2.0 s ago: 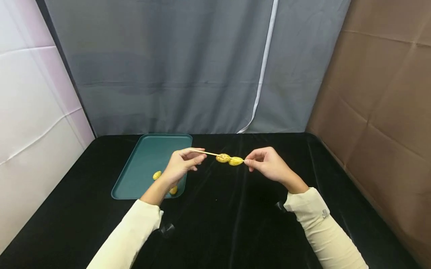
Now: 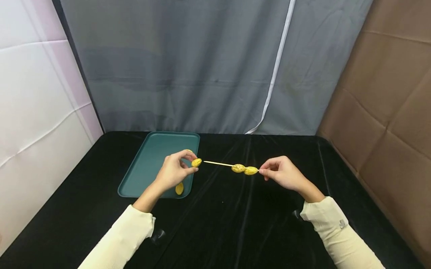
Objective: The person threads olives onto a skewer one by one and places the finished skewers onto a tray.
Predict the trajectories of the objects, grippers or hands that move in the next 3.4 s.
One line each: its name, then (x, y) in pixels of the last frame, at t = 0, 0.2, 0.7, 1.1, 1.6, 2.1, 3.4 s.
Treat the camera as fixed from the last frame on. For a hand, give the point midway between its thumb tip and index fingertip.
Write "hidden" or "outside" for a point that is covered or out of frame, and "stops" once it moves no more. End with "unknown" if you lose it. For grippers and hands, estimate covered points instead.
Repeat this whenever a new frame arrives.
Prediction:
yellow olive: (196, 162) (201, 165) (204, 165) (205, 165) (205, 165) (205, 164) hidden
left hand: (189, 164) (193, 167) (196, 167) stops

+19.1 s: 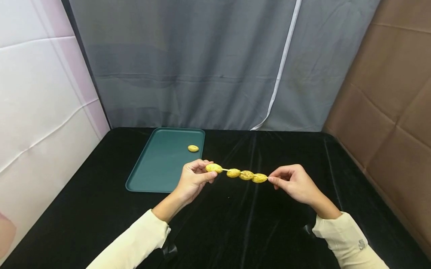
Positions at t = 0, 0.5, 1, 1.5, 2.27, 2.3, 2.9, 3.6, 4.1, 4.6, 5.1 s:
yellow olive: hidden (218, 169) (219, 169) (221, 169) (222, 170) (222, 170) (224, 172) (224, 172) (224, 173) (226, 165) (227, 166)

